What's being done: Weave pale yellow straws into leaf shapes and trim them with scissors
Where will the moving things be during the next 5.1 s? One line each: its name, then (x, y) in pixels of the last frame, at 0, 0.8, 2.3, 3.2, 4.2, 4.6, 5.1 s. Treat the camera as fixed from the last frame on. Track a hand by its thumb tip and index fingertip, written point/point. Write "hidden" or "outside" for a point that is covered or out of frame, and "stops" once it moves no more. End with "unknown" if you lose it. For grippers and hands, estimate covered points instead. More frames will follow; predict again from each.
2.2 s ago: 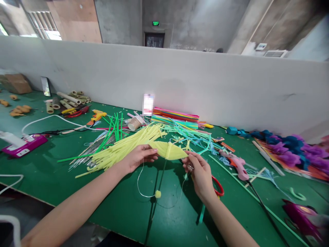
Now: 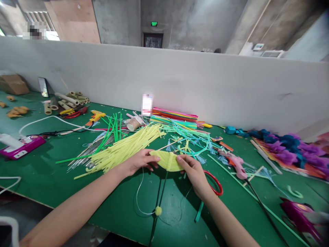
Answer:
pale yellow woven leaf on a green stem with strings: (169, 161) (168, 161) (167, 155) (166, 156) (160, 162) stops
pale yellow straw: hidden hidden hidden hidden hidden (148, 160) (148, 150)
left hand: (161, 159)/(161, 158) (161, 160)/(161, 158) (153, 147)/(155, 150) (155, 150)/(159, 148) (142, 147)/(142, 149) (148, 144)/(142, 150) (165, 167)/(165, 176)
right hand: (178, 157)/(175, 160) (177, 158)/(175, 160) (181, 159)/(176, 156) (184, 155)/(176, 155) (177, 164)/(172, 157) (175, 164)/(171, 158) (172, 163)/(168, 159)

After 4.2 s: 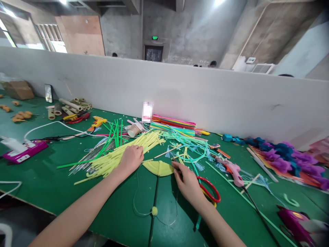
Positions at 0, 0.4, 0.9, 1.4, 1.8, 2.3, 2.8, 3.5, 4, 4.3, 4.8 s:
pale yellow woven leaf on a green stem with strings: (158, 168) (158, 168) (158, 168) (158, 168) (158, 168) (162, 168) (163, 161) (163, 148) (163, 154) (160, 151) (162, 153)
pale yellow straw: hidden hidden (160, 171) (184, 191) (185, 184) (186, 185) (191, 191) (202, 191) (204, 167) (202, 166) (200, 163)
pale yellow straw: hidden (148, 166) (148, 155) (143, 168) (135, 154) hidden hidden hidden hidden hidden hidden
left hand: (142, 153)/(142, 155) (148, 150)/(142, 156) (164, 172)/(164, 181) (149, 158)/(146, 161) (135, 151)/(141, 151) (163, 172)/(154, 175) (161, 172)/(153, 179) (162, 160)/(162, 167) (164, 165)/(166, 167) (150, 149)/(160, 157) (153, 153)/(151, 147)
right hand: (176, 170)/(171, 163) (174, 170)/(170, 164) (171, 168)/(167, 165) (196, 158)/(194, 163) (203, 158)/(202, 164) (200, 159)/(199, 164) (201, 159)/(201, 164) (203, 160)/(205, 165) (223, 158)/(221, 161) (220, 158)/(220, 161) (210, 157)/(212, 161)

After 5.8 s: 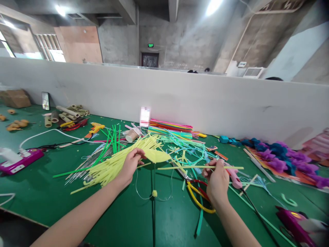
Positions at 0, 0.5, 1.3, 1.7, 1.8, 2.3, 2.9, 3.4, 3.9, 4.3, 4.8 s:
pale yellow woven leaf on a green stem with strings: (155, 156) (163, 164) (161, 165) (161, 165) (161, 165) (161, 165) (158, 160) (159, 160) (164, 166) (162, 169) (160, 169)
pale yellow straw: (199, 167) (188, 169) (178, 172) (172, 174) (170, 175) (169, 174) (165, 170) (166, 170) (165, 176) (161, 181) (158, 182)
left hand: (143, 157)/(144, 155) (154, 172)/(154, 167) (148, 163)/(148, 165) (148, 168)/(147, 165) (146, 170)/(146, 167) (147, 164)/(147, 166) (150, 158)/(149, 158) (151, 160)/(152, 162) (159, 164)/(160, 167) (162, 167)/(164, 168) (160, 166)/(161, 168)
right hand: (220, 158)/(212, 165) (201, 158)/(196, 165) (193, 160)/(191, 167) (187, 162)/(188, 169) (186, 163)/(187, 170) (181, 166)/(182, 175) (180, 169)/(176, 170) (180, 167)/(176, 170) (177, 168)/(175, 164) (170, 171)/(168, 169) (166, 175)/(164, 173)

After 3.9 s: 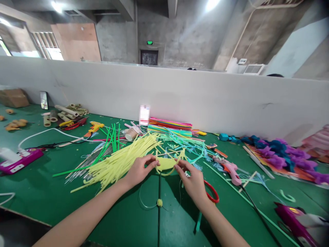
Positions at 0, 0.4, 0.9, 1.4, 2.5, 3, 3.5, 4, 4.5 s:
pale yellow woven leaf on a green stem with strings: (164, 164) (162, 167) (160, 167) stops
pale yellow straw: (165, 174) (161, 178) (158, 179) (156, 181) (154, 181) (154, 180) (154, 179) (155, 179) (154, 181)
right hand: (177, 166)/(174, 162) (170, 169)/(167, 167) (166, 173)/(164, 171) (164, 177)/(161, 174) (160, 184)/(159, 184) (156, 188)/(154, 188) (155, 186)/(156, 190) stops

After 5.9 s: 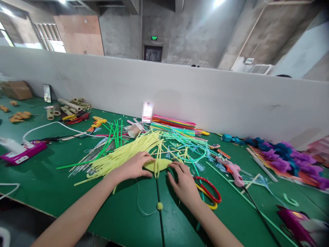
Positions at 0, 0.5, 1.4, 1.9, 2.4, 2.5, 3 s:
pale yellow woven leaf on a green stem with strings: (158, 165) (161, 173) (161, 171) stops
pale yellow straw: (157, 172) (163, 175) (163, 173) (163, 171) (160, 170) (161, 171) (163, 173)
left hand: (154, 176)/(156, 161) (160, 186)/(165, 170) (162, 180)/(160, 178) (164, 178)/(161, 177) (164, 175)/(162, 171) (165, 175)/(161, 173) (166, 177)/(164, 178)
right hand: (170, 173)/(168, 166) (167, 177)/(168, 178) (167, 176)/(167, 179) (166, 176)/(164, 177) (169, 177)/(162, 174) (169, 174)/(165, 171) (169, 171)/(167, 172)

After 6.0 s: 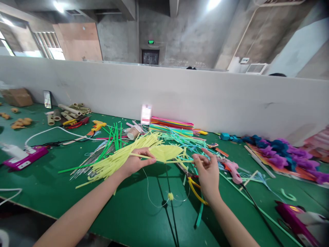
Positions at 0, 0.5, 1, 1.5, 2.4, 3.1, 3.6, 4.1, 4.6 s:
pale yellow woven leaf on a green stem with strings: (166, 152) (163, 155) (162, 155) (162, 158) (162, 157) (172, 166) (172, 171) (172, 171) (177, 176)
pale yellow straw: (166, 162) (163, 164) (161, 163) (161, 168) (160, 166) (165, 176) (172, 164) (166, 170) (165, 168)
left hand: (156, 161)/(154, 161) (152, 153)/(154, 157) (152, 152)/(153, 152) (153, 153)/(155, 153) (152, 153)/(155, 152) (149, 151)/(166, 152) (161, 162)/(169, 160) (161, 169)/(164, 164) (159, 167)/(155, 168)
right hand: (196, 155)/(202, 147) (189, 161)/(186, 154) (188, 163)/(185, 155) (177, 168)/(175, 153) (177, 168)/(178, 156) (160, 180)/(158, 166) (173, 171)/(173, 153) (173, 174)/(162, 162) (171, 175)/(163, 166)

